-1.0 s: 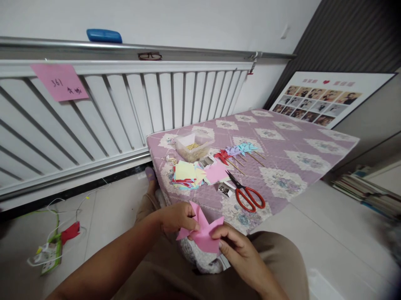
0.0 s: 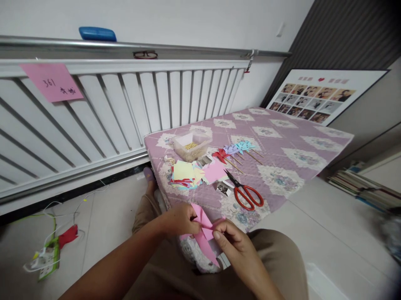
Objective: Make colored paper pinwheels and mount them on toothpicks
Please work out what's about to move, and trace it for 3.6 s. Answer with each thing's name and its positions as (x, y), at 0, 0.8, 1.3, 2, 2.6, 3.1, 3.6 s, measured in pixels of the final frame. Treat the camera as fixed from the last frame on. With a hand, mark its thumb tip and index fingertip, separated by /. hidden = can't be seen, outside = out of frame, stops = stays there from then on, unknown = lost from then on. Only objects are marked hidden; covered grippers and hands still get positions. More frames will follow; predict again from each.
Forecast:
pink paper pinwheel: (203, 230) (208, 232) (209, 231) (209, 229) (211, 229) (212, 224) (205, 207)
right hand: (214, 230)/(215, 239) (215, 230)/(220, 240) (216, 230)/(220, 238) (214, 227)/(224, 200) (216, 229)/(221, 202) (217, 226)/(220, 199) (225, 203)/(222, 199)

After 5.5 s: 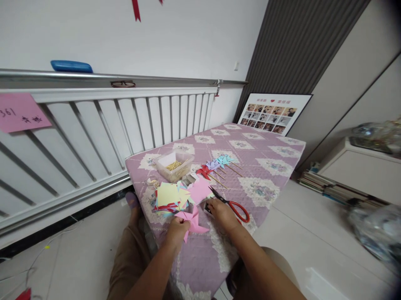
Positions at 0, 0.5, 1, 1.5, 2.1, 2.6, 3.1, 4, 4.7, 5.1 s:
pink paper pinwheel: (191, 223) (191, 222) (192, 223) (192, 222) (191, 223) (193, 231) (201, 237) (202, 242) (202, 244) (205, 247)
left hand: (189, 224)/(189, 227) (190, 223)/(188, 226) (190, 223)/(187, 228) (190, 222)/(189, 227) (190, 223)/(188, 226) (192, 230)/(191, 235) (199, 244)/(199, 251) (199, 248)/(199, 257) (199, 250)/(196, 261) (199, 252)/(206, 247)

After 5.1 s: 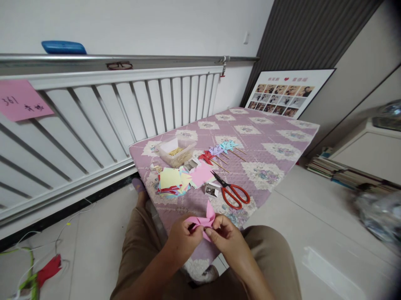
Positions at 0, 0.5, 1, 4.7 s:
pink paper pinwheel: (204, 223) (208, 228) (208, 229) (187, 201)
left hand: (199, 227)/(205, 223) (197, 231)/(203, 231) (196, 232)/(199, 234) (188, 199)/(187, 201)
right hand: (206, 227)/(215, 230) (205, 230)/(203, 228) (205, 231)/(203, 231) (204, 204)/(201, 203)

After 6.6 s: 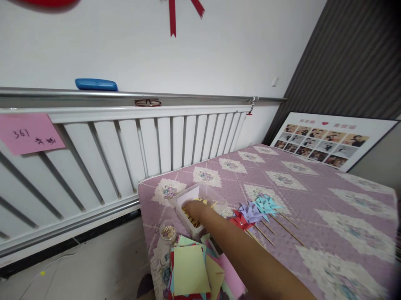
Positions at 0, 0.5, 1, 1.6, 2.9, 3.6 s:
right hand: (182, 201)/(183, 196) (185, 201)/(185, 199) outside unknown

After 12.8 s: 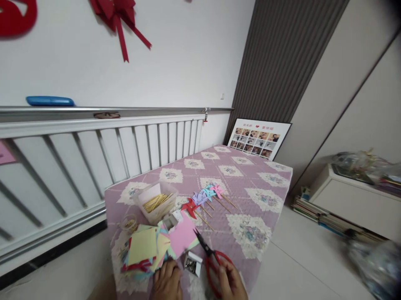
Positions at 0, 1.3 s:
left hand: (175, 285)/(182, 278) (142, 260)/(145, 247)
right hand: (219, 266)/(217, 262) outside

